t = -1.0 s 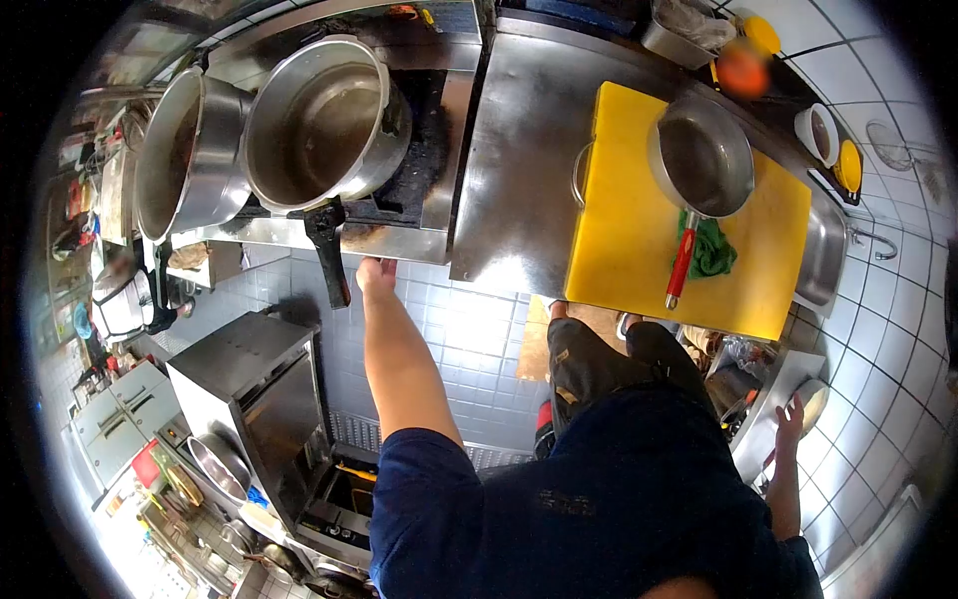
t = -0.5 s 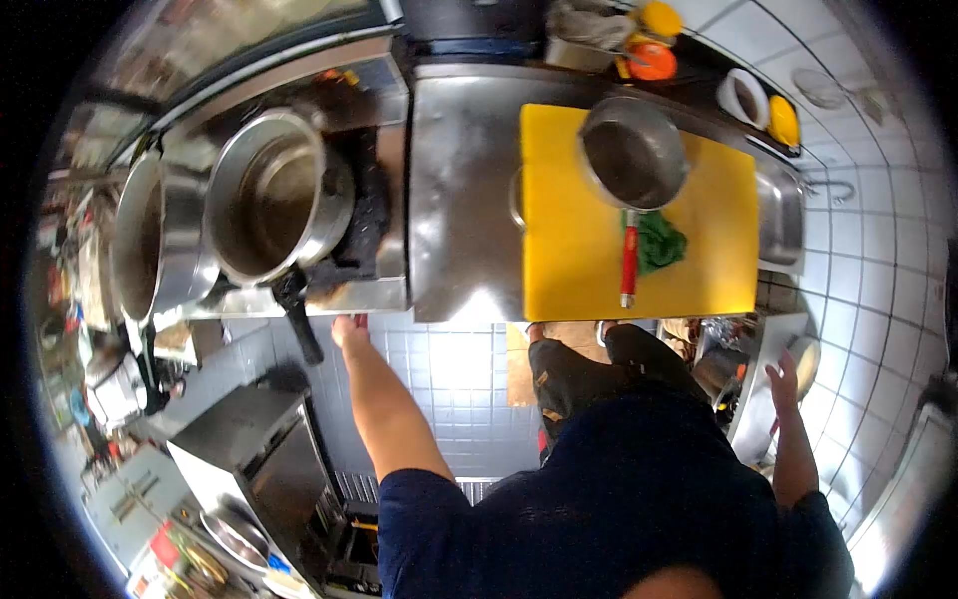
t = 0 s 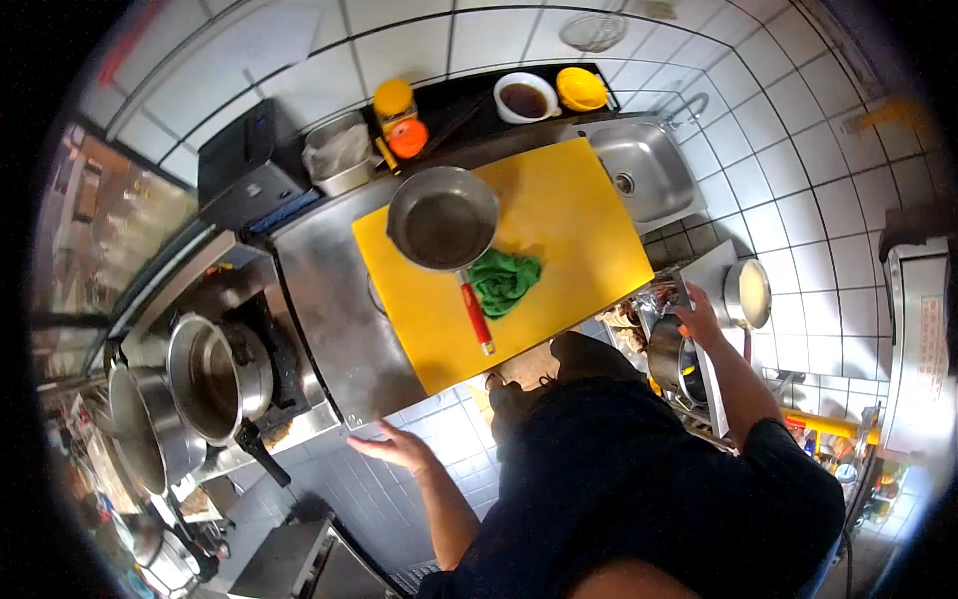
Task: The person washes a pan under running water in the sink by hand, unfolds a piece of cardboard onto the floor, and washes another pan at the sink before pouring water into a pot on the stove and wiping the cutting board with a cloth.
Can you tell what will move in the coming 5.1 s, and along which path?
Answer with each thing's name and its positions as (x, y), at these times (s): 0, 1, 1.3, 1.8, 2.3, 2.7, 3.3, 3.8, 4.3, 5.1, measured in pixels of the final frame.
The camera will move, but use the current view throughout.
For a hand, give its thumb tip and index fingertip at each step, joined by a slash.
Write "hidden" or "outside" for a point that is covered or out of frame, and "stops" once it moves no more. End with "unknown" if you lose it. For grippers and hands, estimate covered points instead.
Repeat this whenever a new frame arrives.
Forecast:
metal saucepan with red handle: (445, 223) (610, 198) (662, 163) (660, 153) (649, 170) (644, 180) (645, 179) (682, 142) (684, 143) (663, 163)
left hand: (378, 421)/(350, 437) (631, 235)/(614, 233) (669, 181)/(656, 179) (667, 168)/(656, 169) (654, 185)/(642, 189) (649, 194)/(636, 198) (650, 194)/(636, 196) (689, 160)/(675, 159) (692, 163)/(680, 163) (667, 182)/(652, 183)
right hand: (678, 311)/(688, 283) (685, 134)/(686, 132) (678, 130)/(677, 124) (672, 140)/(669, 136) (672, 142)/(669, 139) (675, 146)/(670, 139) (678, 144)/(674, 132) (682, 138)/(679, 128) (666, 142)/(667, 130) (680, 124)/(680, 129)

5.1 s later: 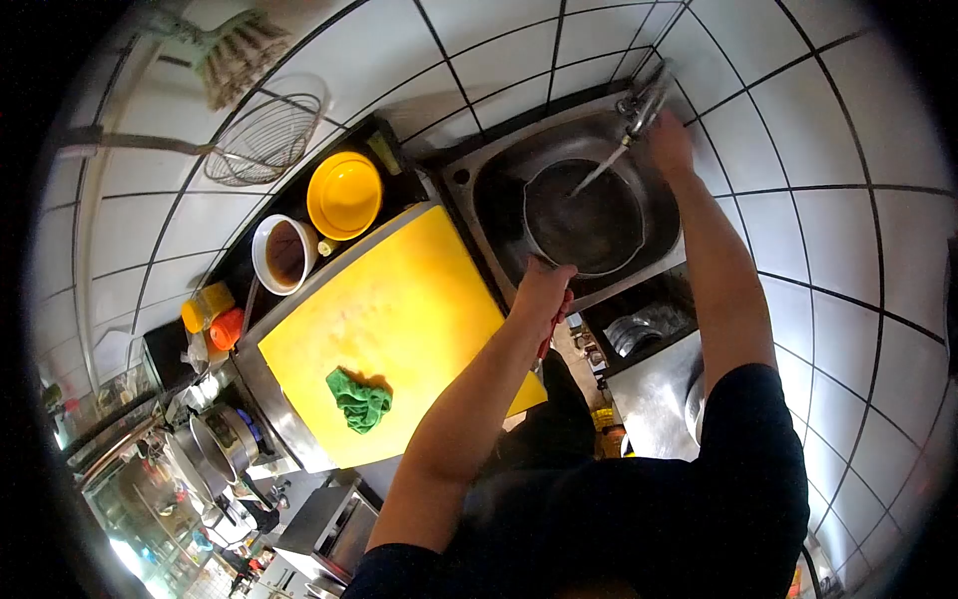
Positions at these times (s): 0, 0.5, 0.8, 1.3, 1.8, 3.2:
metal saucepan with red handle: (584, 219) (515, 300) (330, 425) (204, 511) (188, 499) (333, 382)
left hand: (572, 268)/(557, 262) (505, 374)/(498, 350) (351, 483)/(355, 464) (226, 519)/(231, 521) (211, 505)/(202, 519) (383, 477)/(364, 450)
right hand: (647, 116)/(654, 120) (646, 160)/(654, 145) (612, 214)/(624, 194) (576, 310)/(594, 285) (550, 374)/(577, 349) (537, 491)/(541, 473)

